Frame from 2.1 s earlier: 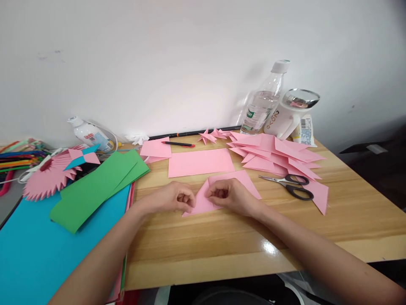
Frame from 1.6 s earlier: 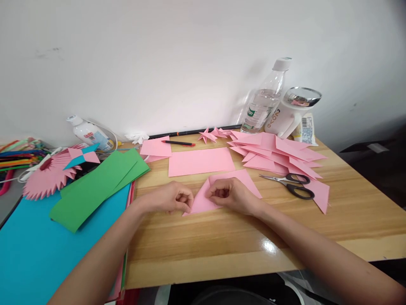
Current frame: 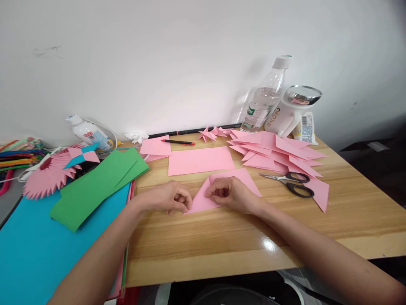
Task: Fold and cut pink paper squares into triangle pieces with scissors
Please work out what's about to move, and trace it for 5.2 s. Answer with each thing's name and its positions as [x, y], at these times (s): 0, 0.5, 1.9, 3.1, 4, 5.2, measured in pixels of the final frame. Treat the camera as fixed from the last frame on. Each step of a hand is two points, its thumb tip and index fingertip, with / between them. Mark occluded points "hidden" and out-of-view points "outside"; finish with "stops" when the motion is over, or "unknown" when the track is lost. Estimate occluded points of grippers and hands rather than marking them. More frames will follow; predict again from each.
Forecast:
left hand: [188, 213]/[187, 213] [189, 214]/[187, 213] [189, 213]/[188, 213] [186, 214]/[187, 214] [188, 210]/[188, 211] [188, 208]/[212, 207]

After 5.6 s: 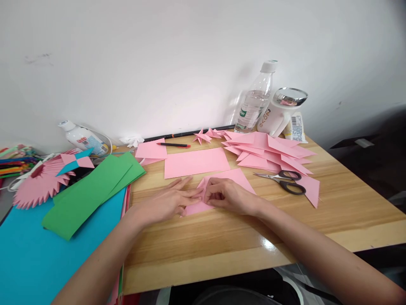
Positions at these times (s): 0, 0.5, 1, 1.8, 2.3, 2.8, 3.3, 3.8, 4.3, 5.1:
pink paper sheet: [218, 189] [218, 188] [218, 188] [217, 190] [215, 192] [212, 197] [213, 193] [213, 191] [214, 194] [215, 194]
left hand: [179, 209]/[206, 207] [196, 197]/[203, 185] [194, 199]/[203, 188] [191, 221]/[202, 177] [190, 220]/[204, 182] [183, 219]/[198, 210] [203, 200]/[207, 198] [204, 199]/[208, 196] [206, 198]/[214, 187] [209, 202]/[213, 197]
right hand: [210, 201]/[207, 206] [211, 201]/[209, 206] [211, 201]/[209, 206] [208, 208]/[190, 196] [207, 192]/[200, 185] [236, 185]/[231, 180] [233, 186]/[227, 178] [229, 181]/[227, 180] [228, 193]/[218, 185] [224, 196]/[218, 188]

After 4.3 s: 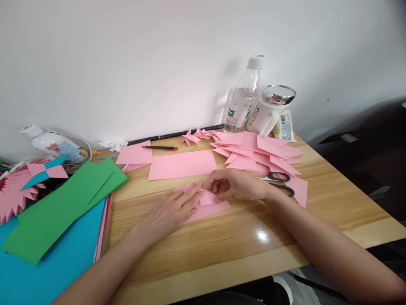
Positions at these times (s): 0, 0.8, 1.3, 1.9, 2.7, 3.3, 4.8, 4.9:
left hand: [194, 208]/[202, 194] [196, 212]/[200, 206] [199, 215]/[203, 204] [195, 212]/[202, 209] [195, 213]/[201, 211] [195, 213]/[200, 212] [200, 216]/[203, 213] [200, 216]/[203, 213]
right hand: [215, 202]/[205, 193] [211, 206]/[205, 196] [212, 208]/[207, 197] [212, 209]/[211, 207] [213, 206]/[209, 205] [213, 207]/[209, 204] [215, 209]/[213, 208] [221, 210]/[216, 209]

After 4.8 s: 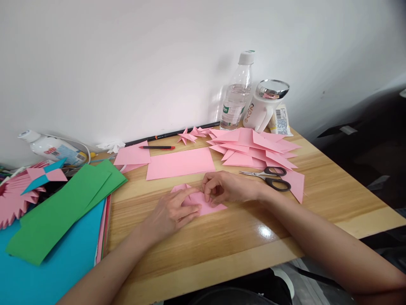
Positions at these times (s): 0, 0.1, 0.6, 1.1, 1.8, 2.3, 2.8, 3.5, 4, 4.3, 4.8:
right hand: [212, 206]/[210, 205] [218, 207]/[213, 205] [220, 208]/[219, 207] [221, 208]/[220, 209] [222, 207]/[219, 209] [228, 204]/[226, 210] [209, 199]/[202, 203] [230, 208]/[227, 213] [201, 189]/[203, 196] [191, 186]/[193, 188] [188, 183]/[188, 181]

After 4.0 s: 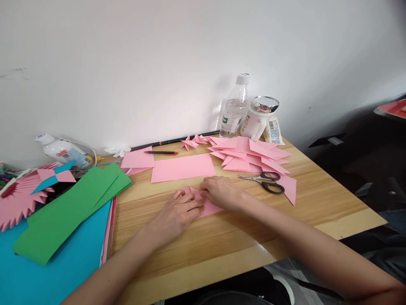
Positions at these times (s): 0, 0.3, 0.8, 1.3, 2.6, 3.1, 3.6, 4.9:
pink paper sheet: [204, 204] [205, 204] [205, 205] [204, 206] [188, 199] [262, 152] stops
pink paper sheet: [183, 168] [183, 168] [183, 168] [183, 168] [184, 169] [180, 163] [199, 188] [198, 205]
left hand: [199, 212]/[207, 210] [200, 214]/[207, 210] [200, 215]/[209, 212] [200, 214]/[207, 208] [159, 184]/[166, 183] [157, 182]/[162, 182] [184, 215]/[187, 206] [166, 183]/[170, 186]
right hand: [204, 191]/[205, 198] [194, 188]/[196, 191] [192, 185]/[192, 184] [210, 194]/[211, 199] [214, 193]/[218, 195] [267, 154]/[277, 141] [214, 170]/[215, 170] [197, 222]/[191, 209]

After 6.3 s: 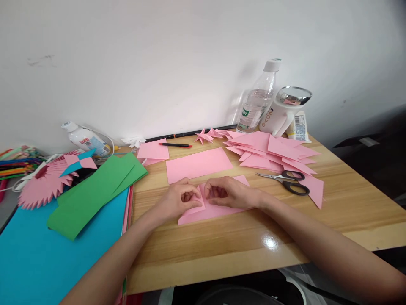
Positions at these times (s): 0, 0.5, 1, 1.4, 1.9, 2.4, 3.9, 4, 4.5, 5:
pink paper sheet: [214, 200] [216, 199] [216, 199] [216, 198] [217, 199] [218, 192] stops
left hand: [204, 204]/[201, 203] [201, 204]/[204, 191] [200, 212]/[206, 201] [202, 216]/[200, 209] [194, 218]/[195, 216] [190, 203]/[192, 203] stops
right hand: [212, 202]/[209, 199] [208, 203]/[203, 189] [206, 202]/[207, 192] [206, 208]/[204, 196] [206, 206]/[199, 196] [207, 198]/[199, 187] [206, 198]/[197, 190] stops

